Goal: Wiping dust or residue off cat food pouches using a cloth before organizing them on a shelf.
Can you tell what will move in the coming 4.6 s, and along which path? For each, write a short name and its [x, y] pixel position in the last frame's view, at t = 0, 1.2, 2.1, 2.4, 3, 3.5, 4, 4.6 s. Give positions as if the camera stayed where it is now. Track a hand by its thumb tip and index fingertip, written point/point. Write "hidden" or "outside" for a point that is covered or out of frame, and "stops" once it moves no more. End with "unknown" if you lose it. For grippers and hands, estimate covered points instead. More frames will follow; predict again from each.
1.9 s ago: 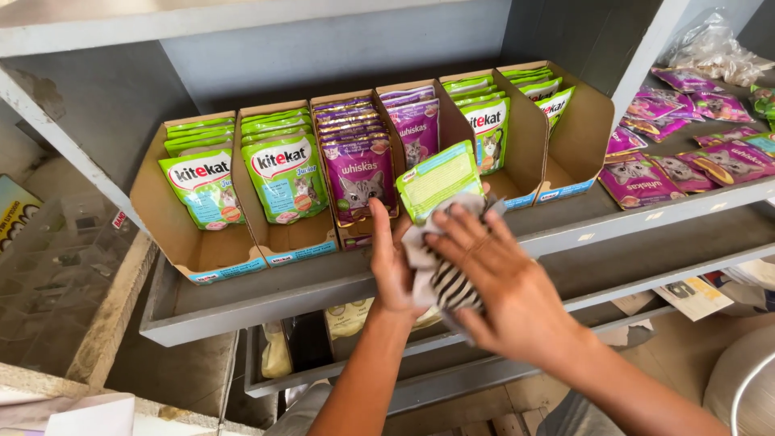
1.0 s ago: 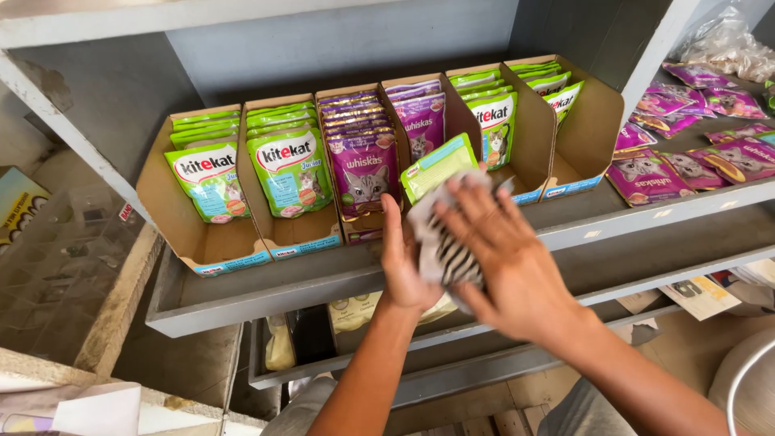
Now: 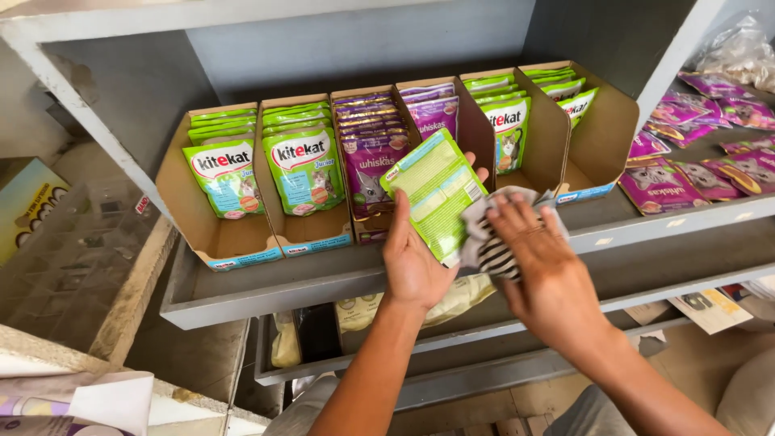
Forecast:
green Kitekat Junior pouch: [438, 196] [456, 188] [296, 157] [309, 172] [297, 163] [298, 165] [307, 172] [307, 172]
grey striped cloth: [499, 236] [517, 222] [466, 251] [456, 258] [465, 263] [464, 265] [547, 311] [539, 397]
left hand: [399, 190]/[447, 152] [420, 190]/[390, 119] [272, 150]/[282, 117] [286, 162]/[290, 130] [322, 211]/[328, 209] [335, 207]/[327, 213] [344, 200]/[325, 222] [388, 251]/[391, 224]
right hand: [505, 283]/[492, 212] [480, 202]/[474, 194] [458, 262]/[452, 253] [443, 264]/[453, 268] [468, 281]/[443, 246] [466, 283]/[439, 239] [556, 309]/[524, 294] [535, 404]/[540, 392]

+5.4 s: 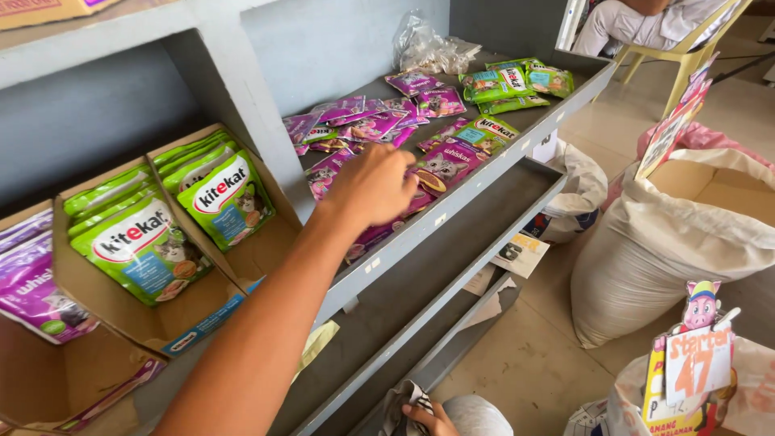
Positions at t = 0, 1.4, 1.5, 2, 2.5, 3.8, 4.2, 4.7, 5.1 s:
grey striped cloth: [408, 408] [423, 427] [435, 411] outside outside outside outside outside outside
purple Whiskas pouch: [448, 161] [66, 383] [37, 379] [51, 406] hidden outside [1, 348] outside outside
left hand: [409, 177]/[410, 160] outside/[16, 374] outside outside outside outside outside outside outside
right hand: [408, 426]/[404, 409] outside/[416, 387] [455, 412]/[444, 378] outside outside outside outside outside outside

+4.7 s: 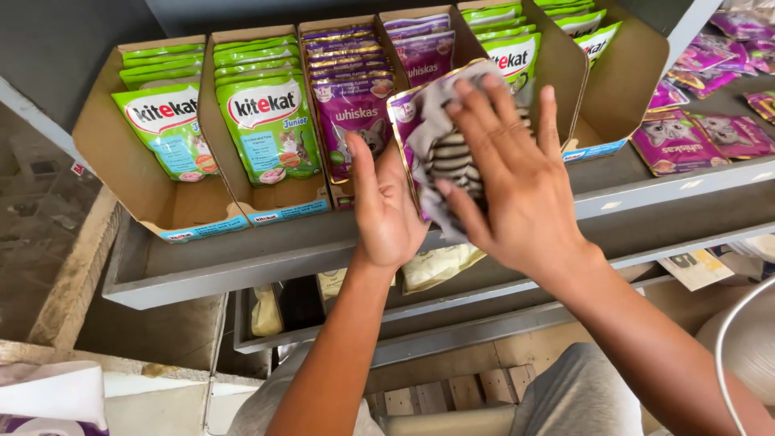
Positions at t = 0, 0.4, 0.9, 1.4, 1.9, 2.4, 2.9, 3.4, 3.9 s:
grey striped cloth: [460, 151] [443, 176] [454, 153] [464, 173] [460, 179] [451, 177] [445, 179] [457, 205] [468, 188]
purple Whiskas pouch: [436, 121] [449, 118] [427, 121] [447, 128] [451, 133] [457, 124] [462, 125] [444, 133] [447, 127]
left hand: [347, 143]/[435, 105] [351, 147]/[425, 119] [356, 144]/[451, 112] [359, 143]/[438, 118] [359, 145]/[450, 119] [350, 146]/[444, 121] [359, 142]/[453, 117] [343, 134]/[441, 119] [393, 130]/[445, 110]
right hand: [434, 192]/[446, 115] [429, 219]/[427, 142] [435, 187]/[458, 107] [440, 209]/[462, 134] [446, 205]/[460, 132] [437, 219]/[428, 142] [441, 208]/[436, 125] [448, 228]/[461, 153] [457, 227]/[467, 153]

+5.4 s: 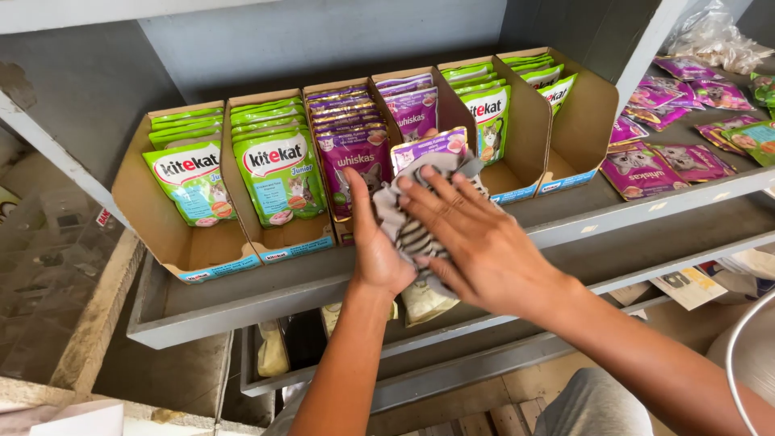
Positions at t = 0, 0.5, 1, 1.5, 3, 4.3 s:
grey striped cloth: [421, 228] [421, 215] [430, 194] [433, 194] [449, 234] [433, 257]
purple Whiskas pouch: [434, 170] [431, 165] [411, 168] [405, 168] [421, 174] [417, 178]
left hand: [348, 178]/[427, 170] [347, 181]/[415, 173] [342, 180]/[427, 157] [346, 183]/[425, 154] [386, 177]/[424, 160] [361, 178]/[422, 149]
right hand: [426, 250]/[415, 181] [411, 248]/[402, 182] [420, 226]/[425, 155] [426, 226]/[428, 162] [441, 255]/[437, 191] [434, 286]/[424, 218]

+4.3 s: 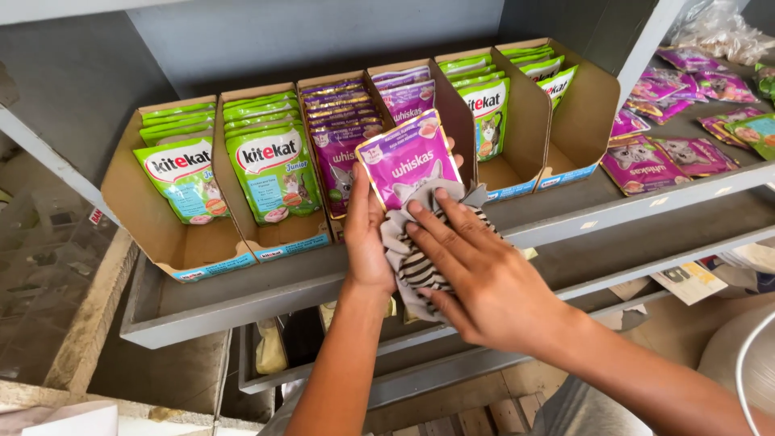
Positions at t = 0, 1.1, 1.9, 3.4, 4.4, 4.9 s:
grey striped cloth: [431, 252] [432, 232] [458, 224] [439, 247] [445, 239] [453, 230]
purple Whiskas pouch: [414, 172] [414, 173] [417, 182] [397, 177] [385, 177] [386, 182]
left hand: [357, 172]/[420, 142] [354, 177]/[424, 145] [375, 174]/[427, 150] [354, 175]/[405, 135] [345, 174]/[391, 128] [350, 174]/[410, 133]
right hand: [432, 281]/[421, 212] [433, 272]/[424, 204] [457, 254]/[453, 186] [431, 298]/[414, 235] [444, 285]/[426, 222] [456, 264]/[447, 197]

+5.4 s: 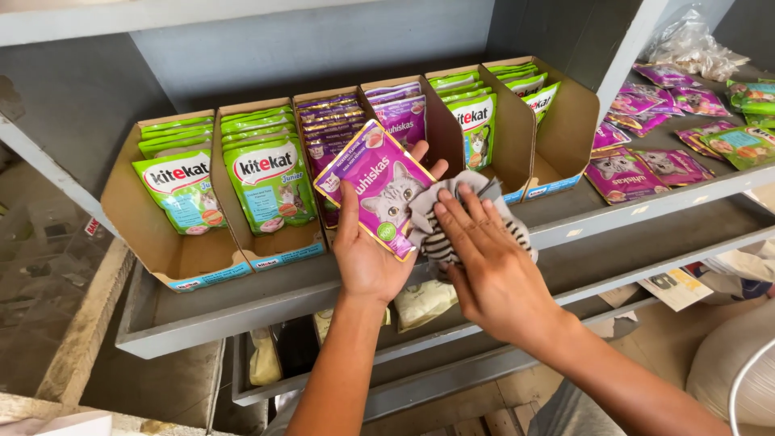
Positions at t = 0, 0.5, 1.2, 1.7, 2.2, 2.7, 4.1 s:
grey striped cloth: [460, 224] [435, 257] [441, 248] [444, 246] [444, 235] [432, 222] [447, 254]
purple Whiskas pouch: [380, 189] [381, 185] [387, 185] [388, 191] [399, 181] [407, 181] [387, 190]
left hand: [345, 181]/[398, 141] [342, 183]/[395, 143] [351, 182]/[417, 149] [347, 182]/[410, 151] [329, 183]/[415, 155] [320, 193]/[407, 172] [332, 185]/[392, 143]
right hand: [443, 273]/[437, 211] [433, 303]/[411, 240] [436, 280]/[426, 216] [442, 294]/[420, 230] [449, 280]/[422, 230] [434, 273]/[415, 208] [454, 293]/[437, 232]

